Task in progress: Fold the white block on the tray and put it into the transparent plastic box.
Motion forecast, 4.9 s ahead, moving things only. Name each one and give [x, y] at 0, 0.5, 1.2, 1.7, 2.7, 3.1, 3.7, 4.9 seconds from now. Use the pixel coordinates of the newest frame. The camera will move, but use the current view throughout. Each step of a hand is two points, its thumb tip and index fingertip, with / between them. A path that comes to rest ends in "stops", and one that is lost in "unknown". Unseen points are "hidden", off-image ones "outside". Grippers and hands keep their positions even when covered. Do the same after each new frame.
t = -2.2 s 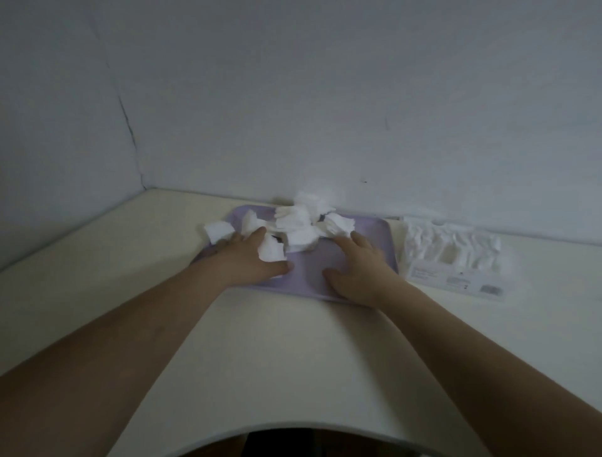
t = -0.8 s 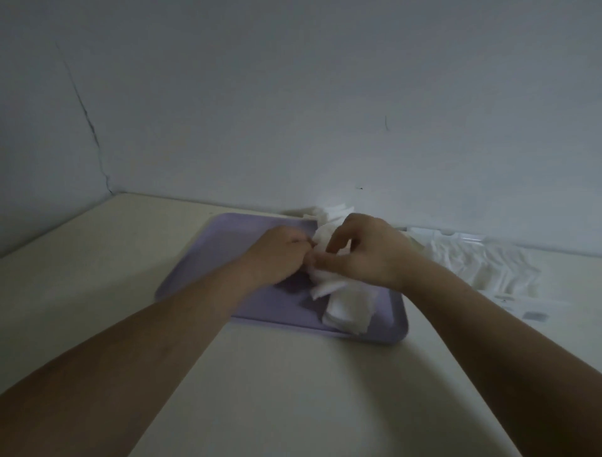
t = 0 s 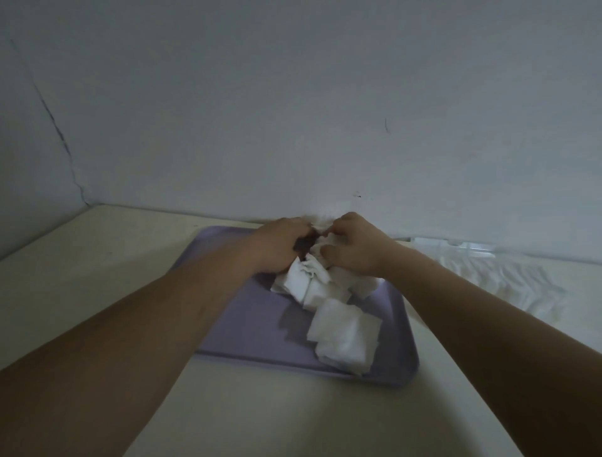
stack of white cotton pads: hidden hidden [332, 313] [336, 292] [374, 285] [366, 282] [393, 280] [395, 292]
small white cotton pad stack: hidden hidden [323, 243] [309, 238] [335, 275] [329, 266] [346, 240] hidden
small white cotton pad stack: hidden [296, 314] [291, 351] stops
left hand: [306, 252]/[316, 241] [302, 268]/[298, 271] [324, 255]/[320, 260] [313, 247]/[316, 235] [329, 284]/[332, 280] [324, 266]/[316, 276] [329, 246]/[341, 243] [382, 303]/[385, 295]
right hand: [324, 251]/[328, 248] [329, 281]/[333, 291] [315, 350]/[325, 311] [349, 298]/[363, 315] [373, 293]/[384, 287] [371, 272]/[363, 277] [401, 284]/[394, 262] [406, 282]/[394, 268]

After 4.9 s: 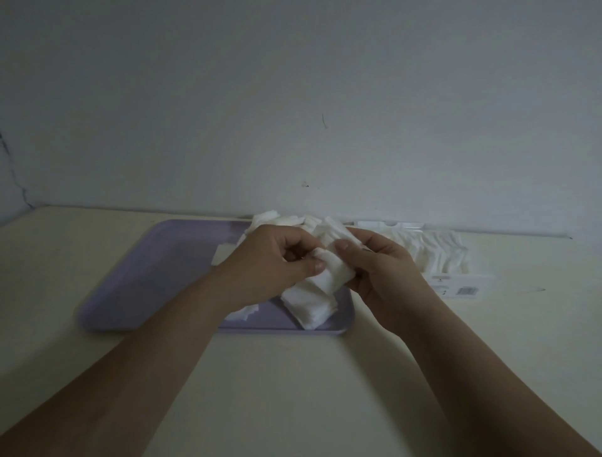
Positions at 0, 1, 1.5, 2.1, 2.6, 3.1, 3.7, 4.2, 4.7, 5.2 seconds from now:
stack of white cotton pads: [332, 256] [328, 254] [326, 256] [326, 251] [330, 263] [325, 259] [331, 260] [344, 257] [338, 252] [330, 257]
thick white cotton pad stack: [309, 305] [309, 305] [309, 305] [309, 305] [309, 305] [309, 305] [309, 305] [315, 307] [289, 285] [308, 280]
left hand: [321, 266]/[322, 257] [320, 255]/[320, 238] [320, 250]/[313, 245] [321, 255]/[322, 247] [330, 268]/[324, 261] [315, 253]/[315, 237] [323, 285]/[342, 249] [326, 305]/[310, 292] [301, 303]/[286, 285] [306, 293]/[301, 263]
right hand: [341, 247]/[331, 237] [344, 243]/[324, 238] [346, 240]/[327, 235] [329, 241]/[322, 236] [339, 241]/[323, 237] [332, 258]/[331, 240] [317, 258]/[302, 262] [347, 245]/[332, 253] [341, 245]/[328, 252] [327, 263]/[329, 262]

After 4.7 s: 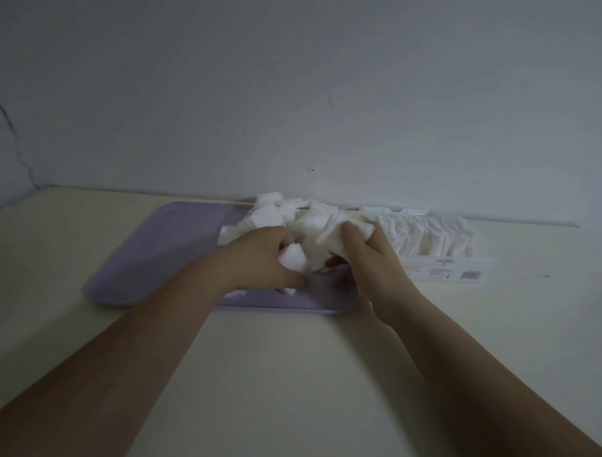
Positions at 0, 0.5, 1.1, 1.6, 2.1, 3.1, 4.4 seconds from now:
stack of white cotton pads: [342, 234] [335, 238] [313, 260] [308, 267] [309, 276] [301, 268] [311, 250]
thick white cotton pad stack: [293, 264] [314, 259] hidden hidden hidden hidden hidden
small white cotton pad stack: [206, 279] [206, 279] [206, 279] [206, 279] [206, 279] [206, 279] [259, 285]
left hand: [305, 283]/[290, 265] [310, 273]/[306, 243] [308, 270]/[304, 249] [302, 259]/[294, 245] [294, 256]/[295, 260] [295, 276]/[301, 270] [263, 289]/[260, 278]
right hand: [346, 226]/[333, 234] [331, 244]/[334, 243] [329, 258]/[324, 248] [307, 282]/[310, 250] [316, 277]/[298, 247] [314, 258]/[300, 231] [311, 254]/[316, 225]

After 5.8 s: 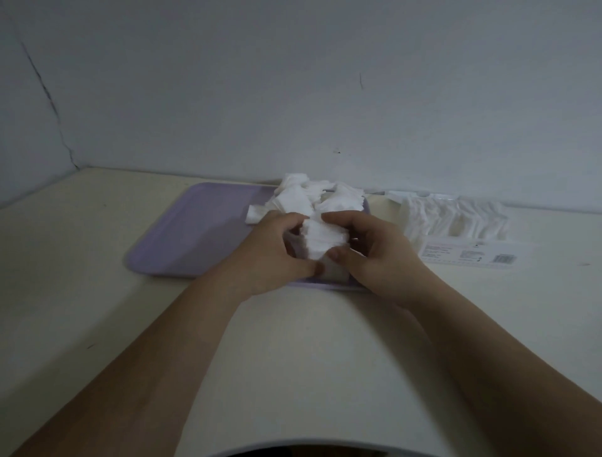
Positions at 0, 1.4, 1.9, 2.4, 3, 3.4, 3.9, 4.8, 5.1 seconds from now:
stack of white cotton pads: [323, 244] [318, 247] [317, 242] [322, 244] [333, 231] [337, 230] [328, 237] [331, 245] [326, 243]
left hand: [325, 269]/[320, 229] [323, 262]/[312, 242] [302, 249]/[307, 228] [307, 244]/[317, 223] [318, 243]/[311, 239] [316, 242]/[305, 237] [316, 244]/[307, 240] [335, 267]/[325, 247] [346, 267]/[333, 243]
right hand: [333, 251]/[325, 218] [360, 231]/[354, 213] [324, 252]/[329, 240] [325, 245]/[341, 220] [334, 232]/[341, 217] [352, 215]/[350, 215] [338, 220]/[335, 215] [329, 233]/[334, 207] [339, 238]/[330, 213]

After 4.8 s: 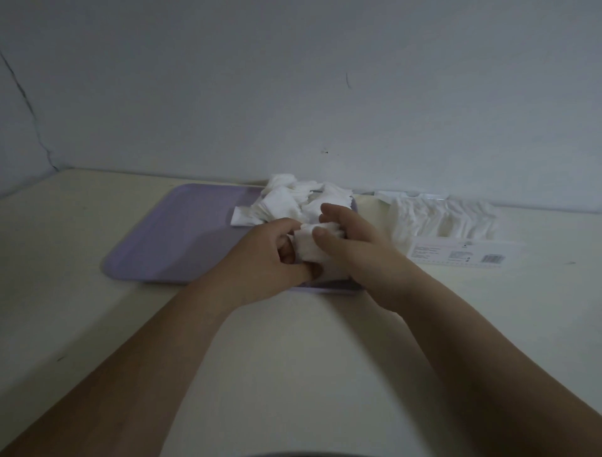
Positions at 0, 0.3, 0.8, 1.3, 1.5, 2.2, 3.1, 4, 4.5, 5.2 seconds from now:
stack of white cotton pads: [317, 248] [312, 246] [313, 246] [376, 193] [422, 192] [438, 211] [424, 223] hidden hidden hidden
bunch of white cotton pads: hidden hidden hidden hidden hidden hidden hidden hidden [297, 202] [291, 186]
left hand: [320, 270]/[311, 249] [331, 270]/[319, 246] [323, 268]/[317, 241] [376, 202]/[375, 198] [424, 195]/[418, 189] [415, 227]/[416, 211] [406, 228]/[408, 215] [307, 197]/[284, 172] [308, 211]/[316, 205] [293, 190]/[302, 169]
right hand: [314, 235]/[320, 209] [326, 240]/[317, 215] [323, 242]/[314, 215] [385, 201]/[376, 200] [430, 193]/[420, 199] [435, 215]/[454, 205] [430, 224]/[450, 235] [341, 214]/[343, 190] [314, 196]/[314, 202] [336, 206]/[321, 200]

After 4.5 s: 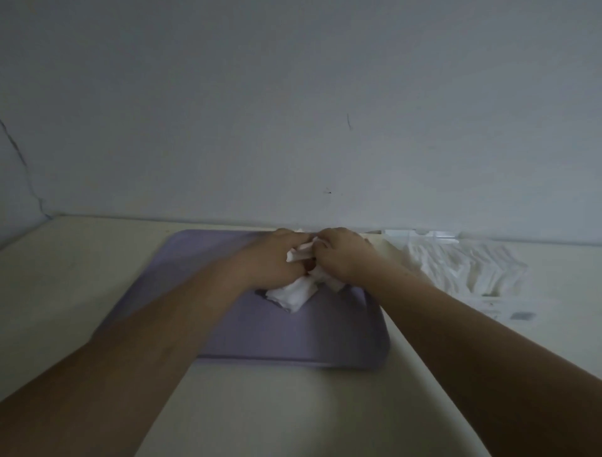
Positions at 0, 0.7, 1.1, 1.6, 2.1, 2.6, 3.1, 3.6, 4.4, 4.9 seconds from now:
bunch of white cotton pads: [300, 252] [293, 248] [296, 283] [316, 283] [334, 292] [364, 296] [369, 292] [363, 298] [357, 311] [348, 315]
small white cotton pad stack: hidden [333, 288] [338, 286] [378, 265] [387, 294] hidden hidden hidden hidden hidden
left hand: [312, 261]/[321, 253] [296, 252]/[304, 228] [298, 287]/[302, 251] [314, 286]/[325, 248] [337, 292]/[334, 264] [358, 310]/[350, 297] [362, 304]/[348, 284] [358, 317]/[355, 284] [354, 325]/[346, 299] [341, 335]/[334, 303]
right hand: [318, 243]/[318, 247] [343, 259]/[326, 250] [353, 276]/[331, 264] [362, 265]/[372, 229] [378, 312]/[362, 274] [364, 306]/[352, 285] [384, 279]/[338, 279] [395, 284]/[376, 283] [363, 325]/[362, 303] [371, 337]/[359, 275]

